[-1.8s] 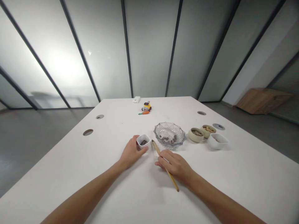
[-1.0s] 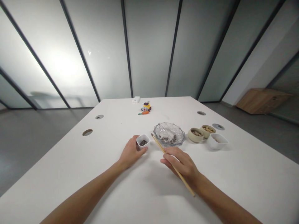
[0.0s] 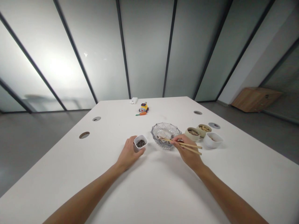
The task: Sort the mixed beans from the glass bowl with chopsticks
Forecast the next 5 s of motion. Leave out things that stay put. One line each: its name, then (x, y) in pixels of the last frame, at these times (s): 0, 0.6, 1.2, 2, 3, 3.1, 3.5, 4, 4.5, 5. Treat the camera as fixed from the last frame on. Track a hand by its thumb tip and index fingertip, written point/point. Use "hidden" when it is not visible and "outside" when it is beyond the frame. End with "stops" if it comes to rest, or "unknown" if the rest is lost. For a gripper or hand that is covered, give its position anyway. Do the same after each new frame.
small white square cup of dark beans: (141, 143) (141, 144) (144, 146) stops
left hand: (143, 148)/(140, 139) (144, 149)/(141, 141) (146, 152)/(143, 143) (146, 153)/(143, 143) stops

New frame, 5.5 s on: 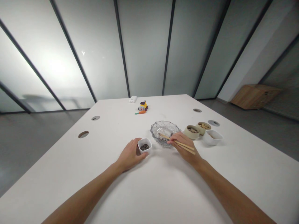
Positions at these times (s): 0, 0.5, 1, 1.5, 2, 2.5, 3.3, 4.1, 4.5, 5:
pair of wooden chopsticks: (178, 142) (178, 143) (178, 142) (179, 142) (180, 142) (179, 143) (175, 145) (176, 145) (181, 142) (184, 142)

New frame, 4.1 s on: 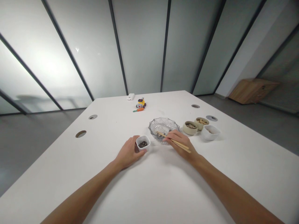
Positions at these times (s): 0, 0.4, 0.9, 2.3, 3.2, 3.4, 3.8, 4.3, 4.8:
pair of wooden chopsticks: (174, 141) (179, 138) (182, 138) (179, 138) (176, 140) (179, 138) stops
right hand: (166, 140)/(165, 143) (170, 136)/(170, 138) (172, 135)/(172, 137) (170, 136)/(171, 141) (167, 138)/(167, 141) (170, 134)/(169, 137) (169, 136)/(169, 139) stops

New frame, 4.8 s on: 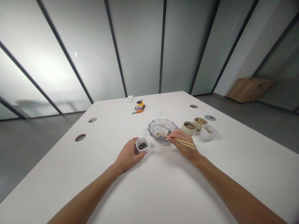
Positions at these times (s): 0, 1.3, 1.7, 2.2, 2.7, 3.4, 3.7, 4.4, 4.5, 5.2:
pair of wooden chopsticks: (177, 140) (179, 137) (177, 138) (176, 139) (173, 138) (178, 135) (182, 136) (188, 122) (185, 122) (181, 126)
right hand: (168, 139)/(168, 141) (171, 135)/(170, 138) (168, 137)/(170, 140) (168, 138)/(168, 141) (166, 137)/(166, 140) (169, 133)/(168, 136) (172, 132)/(171, 135) (180, 119)/(180, 124) (176, 120)/(177, 125) (172, 124)/(171, 127)

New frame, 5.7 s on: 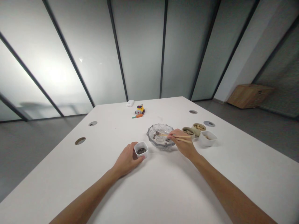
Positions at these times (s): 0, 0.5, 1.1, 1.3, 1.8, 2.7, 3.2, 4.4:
pair of wooden chopsticks: (176, 136) (173, 137) (175, 137) (175, 137) (172, 140) (171, 140) (170, 142) (178, 139)
right hand: (169, 136)/(169, 138) (167, 137)/(167, 139) (167, 135)/(166, 138) (167, 134)/(167, 138) (165, 138)/(165, 141) (165, 139)/(165, 142) (164, 142)/(163, 144) (167, 135)/(166, 138)

